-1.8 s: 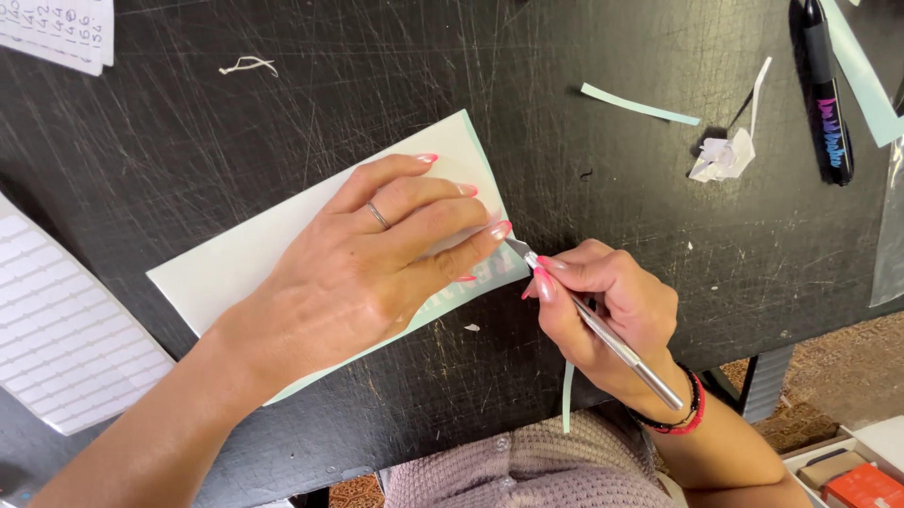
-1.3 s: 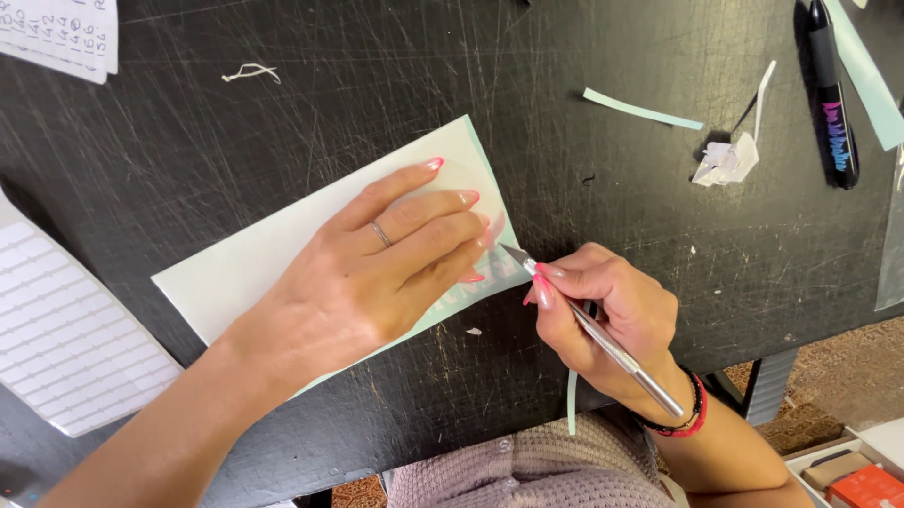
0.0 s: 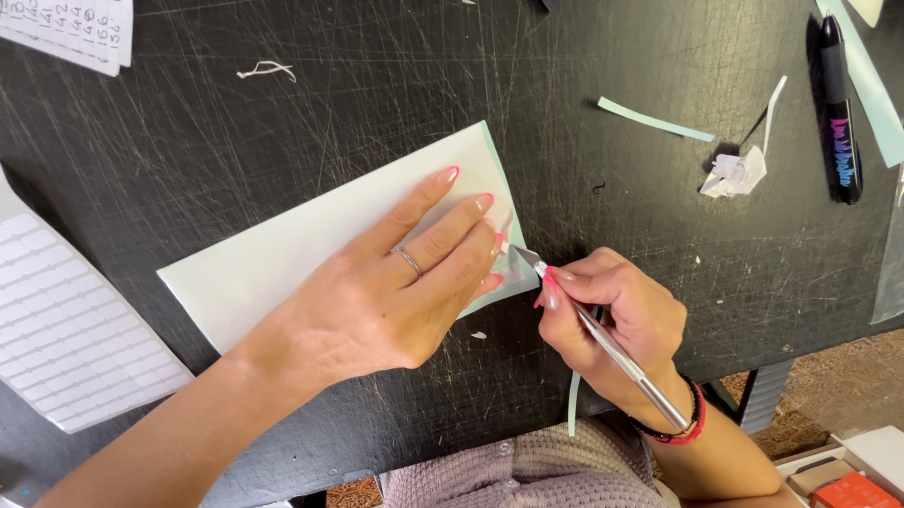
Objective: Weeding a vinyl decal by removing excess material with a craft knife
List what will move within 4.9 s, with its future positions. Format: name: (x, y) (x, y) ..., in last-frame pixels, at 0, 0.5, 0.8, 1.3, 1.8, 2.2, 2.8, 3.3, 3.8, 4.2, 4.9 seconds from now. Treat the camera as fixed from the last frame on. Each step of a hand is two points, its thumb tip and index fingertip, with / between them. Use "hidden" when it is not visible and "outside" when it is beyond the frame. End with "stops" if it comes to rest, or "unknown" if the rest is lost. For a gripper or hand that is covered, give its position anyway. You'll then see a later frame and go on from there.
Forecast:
silver craft knife: (600, 337) (594, 330) (600, 335) (601, 332) (615, 331) (600, 324) (597, 321) (595, 319) (610, 310) (648, 264) (678, 189)
left hand: (510, 272)/(498, 235) (501, 264)/(486, 248) (502, 268)/(519, 237) (505, 279)/(507, 241) (494, 268)/(498, 242) (496, 272)/(494, 243) (491, 275)/(495, 245) (497, 294)/(500, 243) (492, 275)/(502, 234) (481, 293)/(502, 237) (488, 280)/(509, 231)
right hand: (547, 285)/(562, 291) (545, 285)/(555, 288) (547, 285)/(558, 290) (550, 283)/(561, 286) (559, 281)/(572, 283) (547, 283)/(556, 277) (547, 276)/(557, 271) (546, 275)/(554, 270) (552, 291)/(581, 265) (597, 265)/(603, 222) (563, 201)/(553, 207)

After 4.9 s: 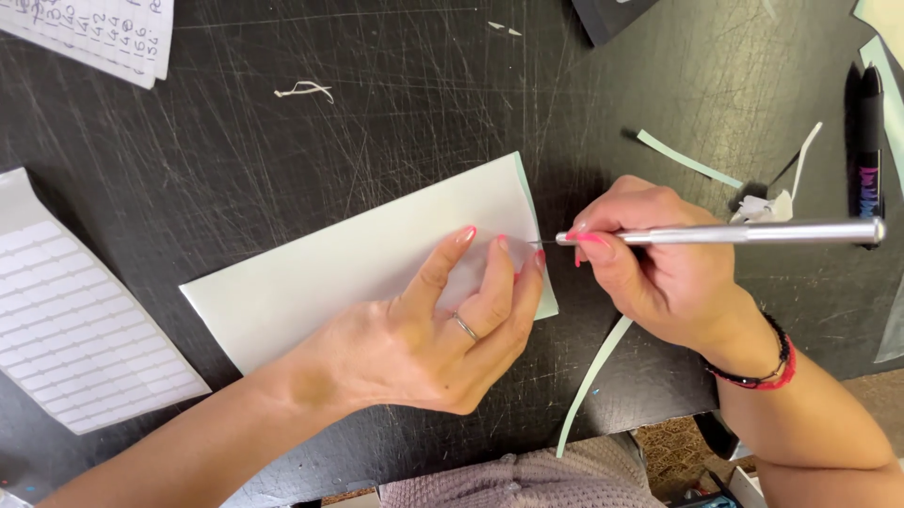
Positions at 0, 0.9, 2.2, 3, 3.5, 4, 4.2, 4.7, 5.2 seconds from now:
silver craft knife: (709, 236) (715, 249) (601, 360) (609, 368) (609, 367) (610, 368) (607, 367) (604, 365) (603, 357)
left hand: (511, 316)/(533, 265) (511, 294)/(521, 270) (507, 317)/(516, 273) (507, 314)/(517, 272) (504, 311)/(514, 275) (501, 314)/(514, 274) (504, 307)/(510, 276) (501, 319)/(510, 277) (489, 320)/(503, 278)
right hand: (590, 238)/(576, 238) (592, 240)/(580, 250) (552, 301)/(568, 311) (553, 312)/(574, 326) stops

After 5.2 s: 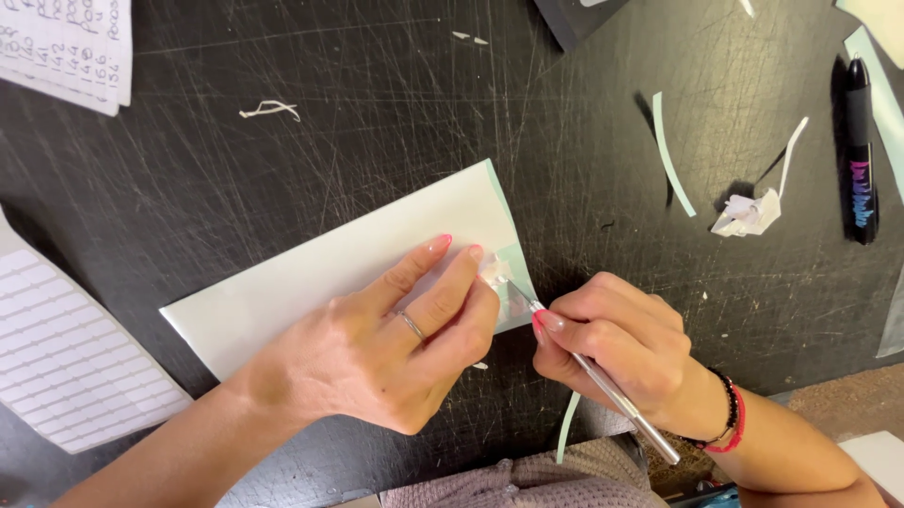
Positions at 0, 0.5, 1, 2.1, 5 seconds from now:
silver craft knife: (590, 367) (591, 371) (594, 371) (611, 361) hidden
white and mint vinyl decal sheet: (350, 299) (348, 303) (349, 304) (348, 306) (322, 369)
left hand: (469, 337)/(485, 291) (465, 342)/(482, 296) (461, 336)/(479, 297) (467, 339)/(481, 301) (463, 371)/(441, 384)
right hand: (538, 321)/(555, 331) (540, 319)/(556, 330) (540, 318)/(554, 329) (554, 315)/(567, 313) unknown

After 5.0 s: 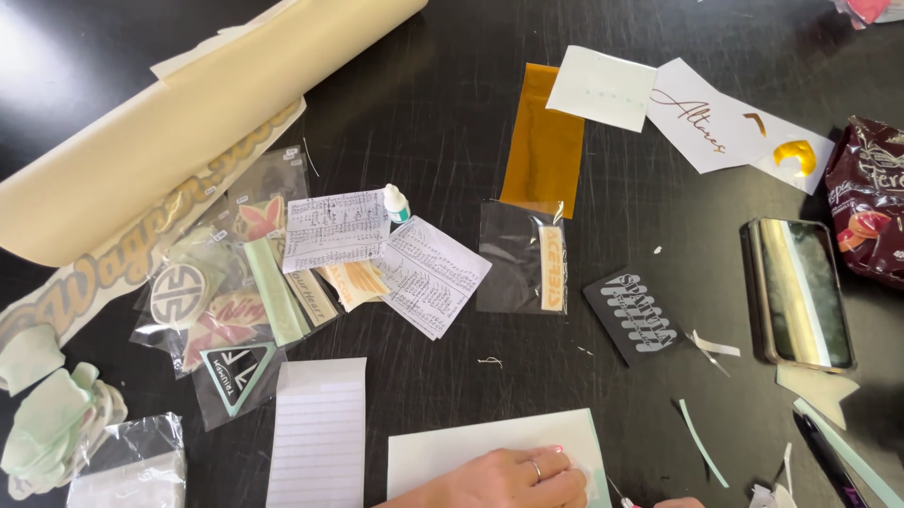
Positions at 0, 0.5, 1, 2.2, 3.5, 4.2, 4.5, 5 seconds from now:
white and mint vinyl decal sheet: (494, 466) (493, 470) (493, 473) (506, 449) (504, 449) (502, 457) (504, 494) (514, 496)
left hand: (570, 482)/(552, 502) (569, 486)/(555, 499) (565, 492)/(558, 497) (580, 477)/(582, 473) (578, 482)/(585, 469) (575, 481)/(576, 479) (580, 492)/(590, 479) (583, 490)/(608, 466)

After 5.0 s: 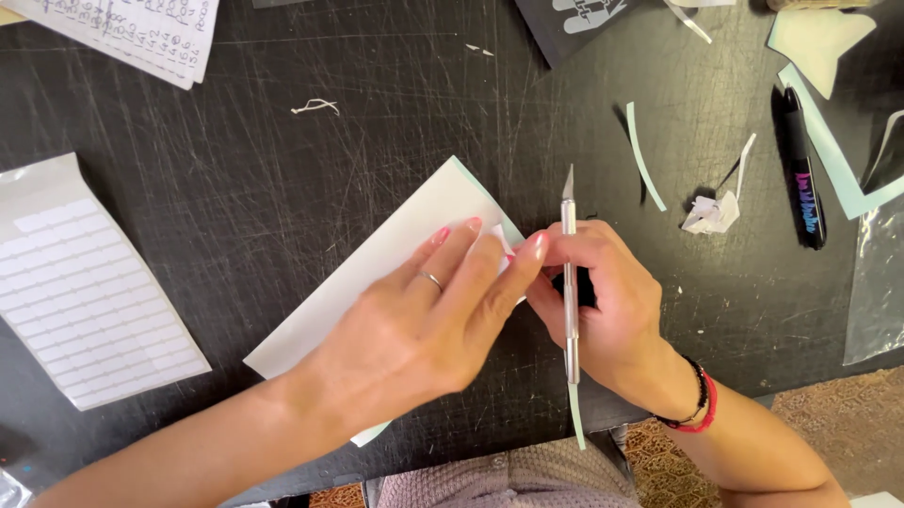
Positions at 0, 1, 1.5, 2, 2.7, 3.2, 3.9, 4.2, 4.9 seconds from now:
silver craft knife: (571, 275) (622, 251) (717, 207) (630, 275) (629, 285) (617, 277) stops
white and mint vinyl decal sheet: (403, 303) (399, 306) (412, 298) (417, 281) (425, 274) stops
left hand: (493, 282)/(528, 242) (473, 217)/(466, 238) (486, 226)/(470, 239) (476, 228)/(472, 229) (498, 226)/(497, 219) (487, 240)/(492, 233) (486, 237)/(492, 231) (490, 228)/(487, 233) (487, 234)/(497, 225)
right hand: (527, 259)/(541, 256) (582, 250)/(603, 238) (696, 194)/(693, 170) (571, 265)/(577, 257) (573, 268)/(582, 268) (569, 261)/(577, 258) (568, 262)/(570, 261) (567, 262)/(573, 262) (574, 259)/(579, 258)

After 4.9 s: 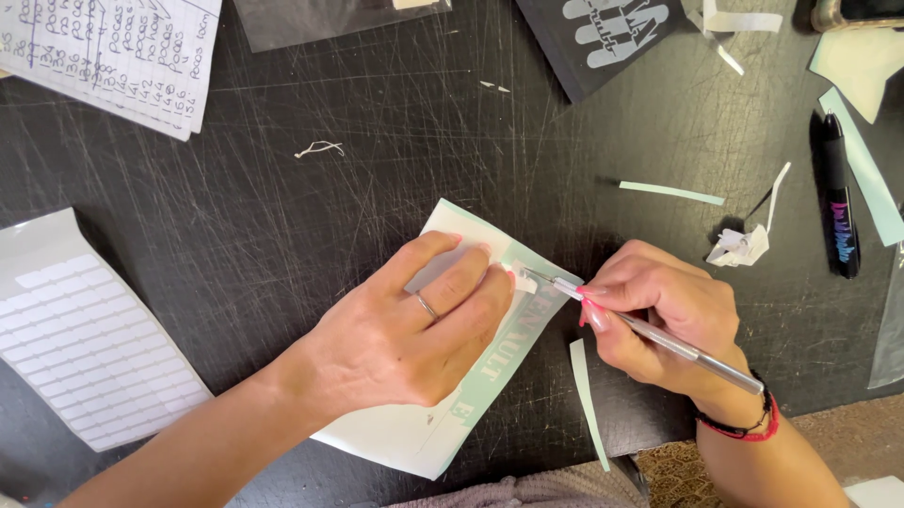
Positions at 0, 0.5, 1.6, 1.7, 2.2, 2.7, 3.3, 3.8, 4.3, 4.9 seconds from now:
silver craft knife: (641, 329) (635, 325) (634, 332) (633, 334) (634, 334) (626, 332) (658, 344) (711, 465) (535, 376) (521, 372)
white and mint vinyl decal sheet: (432, 340) (432, 339) (433, 338) (433, 338) (434, 338) (434, 338) (425, 349) (475, 381) (480, 374) (487, 369)
left hand: (500, 300)/(510, 284) (500, 299)/(499, 296) (493, 304)/(484, 312) (491, 318)/(493, 312) (499, 304)/(489, 307) (493, 317)/(484, 312) (504, 308)/(488, 317) (451, 273)/(470, 302) (436, 265)/(471, 282) (468, 270)/(487, 277)
right hand: (589, 307)/(595, 306) (583, 307)/(593, 308) (582, 311)/(594, 314) (581, 312)/(592, 314) (582, 310)/(591, 312) (578, 313)/(587, 313) (599, 319)/(610, 319) (655, 422)/(660, 393) (512, 330)/(524, 336) (505, 325)/(515, 329)

